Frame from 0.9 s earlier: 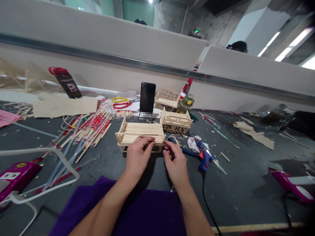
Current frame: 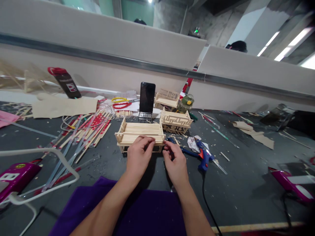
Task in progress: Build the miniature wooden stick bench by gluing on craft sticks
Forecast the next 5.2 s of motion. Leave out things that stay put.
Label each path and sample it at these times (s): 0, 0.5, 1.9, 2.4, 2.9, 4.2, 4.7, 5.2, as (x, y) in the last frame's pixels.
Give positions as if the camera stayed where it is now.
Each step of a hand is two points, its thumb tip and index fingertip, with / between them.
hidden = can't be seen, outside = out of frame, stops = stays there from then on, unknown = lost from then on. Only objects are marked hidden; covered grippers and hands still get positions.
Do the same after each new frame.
left hand: (153, 142)/(156, 141) (153, 142)/(155, 143) (155, 144)/(157, 145) (158, 147)/(160, 148) (158, 148)/(161, 148) (153, 143)/(156, 142) (154, 143)/(156, 141) (153, 143)/(154, 141)

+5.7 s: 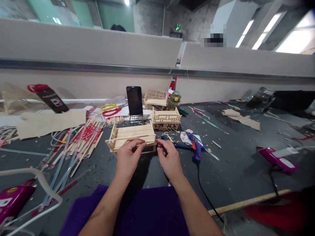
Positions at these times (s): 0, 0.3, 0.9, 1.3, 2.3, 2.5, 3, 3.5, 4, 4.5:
short wooden stick piece: (156, 143) (156, 143) (156, 143) (155, 143) (156, 143) (155, 143) (156, 143) (160, 141) (161, 142) (150, 161)
left hand: (145, 143)/(146, 144) (144, 143)/(146, 145) (145, 143)/(147, 144) (144, 143)/(146, 144) (144, 143)/(147, 144) (144, 143)/(146, 143) (145, 142)/(147, 143) (141, 144)/(142, 145) (143, 145)/(143, 148) (144, 148)/(151, 161)
right hand: (160, 148)/(155, 141) (160, 148)/(154, 141) (160, 149)/(154, 141) (160, 149)/(154, 141) (160, 149)/(154, 141) (160, 149)/(154, 141) (160, 149)/(154, 141) (164, 145)/(160, 143) (163, 144)/(161, 144) (149, 162)/(152, 164)

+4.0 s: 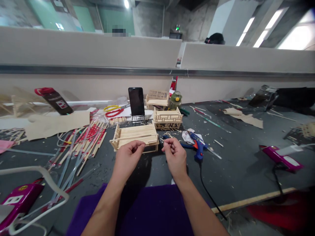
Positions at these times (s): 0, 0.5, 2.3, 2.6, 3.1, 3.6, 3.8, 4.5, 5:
short wooden stick piece: (163, 141) (153, 159) (183, 147) (127, 152) (123, 155) (121, 157) (121, 155) (116, 156) (121, 155)
left hand: (146, 144)/(146, 147) (147, 146)/(153, 159) (58, 129)/(75, 137) (110, 147)/(110, 142) (116, 153)/(111, 145) (117, 156)/(111, 155) (118, 159)/(117, 159) stops
right hand: (165, 143)/(164, 143) (152, 160)/(155, 162) (185, 141)/(184, 147) (127, 149)/(133, 148) (124, 154)/(125, 155) (126, 153)/(126, 154) (124, 153)/(124, 154) (121, 157)/(118, 158) (124, 156)/(122, 150)

